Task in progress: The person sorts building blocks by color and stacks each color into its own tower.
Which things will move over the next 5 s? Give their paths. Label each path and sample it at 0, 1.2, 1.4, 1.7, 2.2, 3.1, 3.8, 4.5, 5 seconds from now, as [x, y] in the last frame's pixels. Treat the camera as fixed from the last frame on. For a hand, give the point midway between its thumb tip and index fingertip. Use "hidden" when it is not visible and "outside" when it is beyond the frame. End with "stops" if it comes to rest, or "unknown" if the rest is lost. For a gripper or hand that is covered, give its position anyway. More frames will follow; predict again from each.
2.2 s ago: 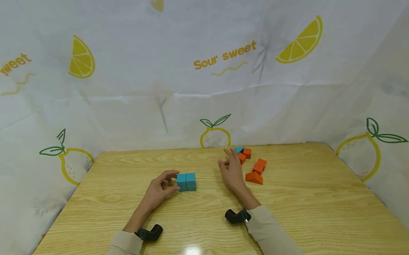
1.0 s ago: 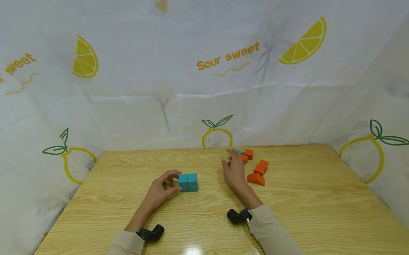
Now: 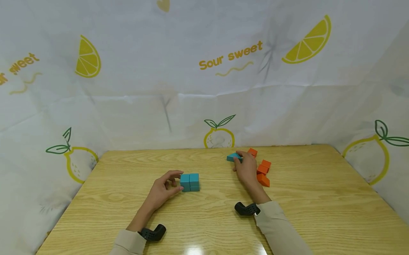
blue triangular block: [234, 157] [229, 160] [228, 160] [228, 161] [227, 164] [226, 163] [208, 162] [195, 171] [190, 175]
right hand: [240, 155] [236, 157] [235, 158] [234, 160] [232, 164] [230, 162] [213, 162] [199, 171] [194, 176]

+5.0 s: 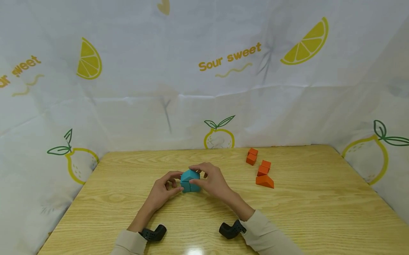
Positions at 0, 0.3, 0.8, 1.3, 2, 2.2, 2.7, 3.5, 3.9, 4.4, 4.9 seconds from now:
left hand: [186, 182] [187, 181] [187, 181] [187, 182] [186, 181] [183, 178] [179, 180] [231, 194] [243, 188] [252, 182] [256, 177]
right hand: [195, 176] [194, 177] [194, 177] [193, 177] [196, 171] [200, 168] [221, 168] [252, 172] [263, 172] [270, 172] [268, 173]

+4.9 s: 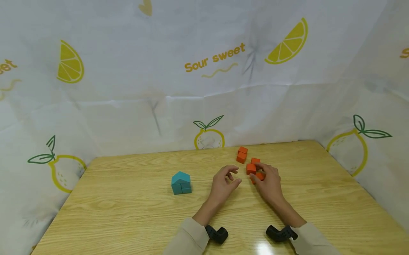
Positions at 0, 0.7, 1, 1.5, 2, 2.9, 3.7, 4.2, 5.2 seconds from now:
orange cube: [251, 169] [249, 171] [246, 171] [240, 172] [228, 177] [218, 181] stops
left hand: [246, 175] [246, 172] [246, 172] [243, 172] [230, 178] [220, 182] [217, 182] stops
right hand: [258, 170] [254, 171] [252, 172] [246, 173] [234, 178] [224, 182] [222, 183] [222, 182] [223, 179]

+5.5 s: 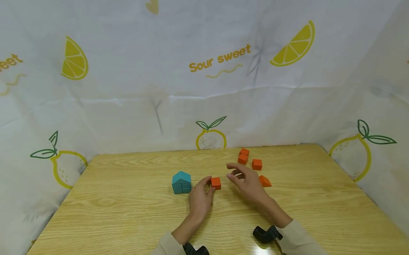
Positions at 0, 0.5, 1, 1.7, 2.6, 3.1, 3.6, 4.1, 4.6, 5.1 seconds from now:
orange cube: [257, 164] [257, 164] [257, 164] [257, 164] [257, 164] [257, 163] [252, 160] [243, 165] [236, 171] [229, 179]
right hand: [232, 171] [257, 156] [268, 160] [266, 164] [266, 164] [266, 162] [260, 161] [252, 166] [244, 172] [237, 179]

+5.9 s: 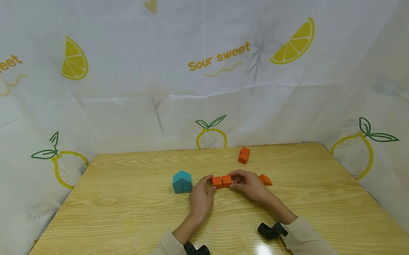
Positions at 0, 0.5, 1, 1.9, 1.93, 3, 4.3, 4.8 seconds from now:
right hand: [234, 181] [233, 182] [233, 182] [237, 172] [238, 171] [247, 159] stops

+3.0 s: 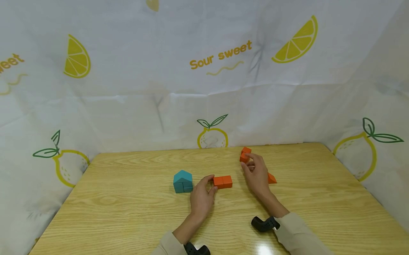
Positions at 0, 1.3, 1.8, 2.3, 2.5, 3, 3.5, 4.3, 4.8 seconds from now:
orange cube: [245, 158] [243, 157] [242, 158] [238, 158] [236, 160] [231, 162] [227, 166] [220, 175] [218, 177]
right hand: [248, 159] [250, 158] [249, 158] [245, 158] [243, 159] [239, 161] [234, 165] [228, 174] [226, 177]

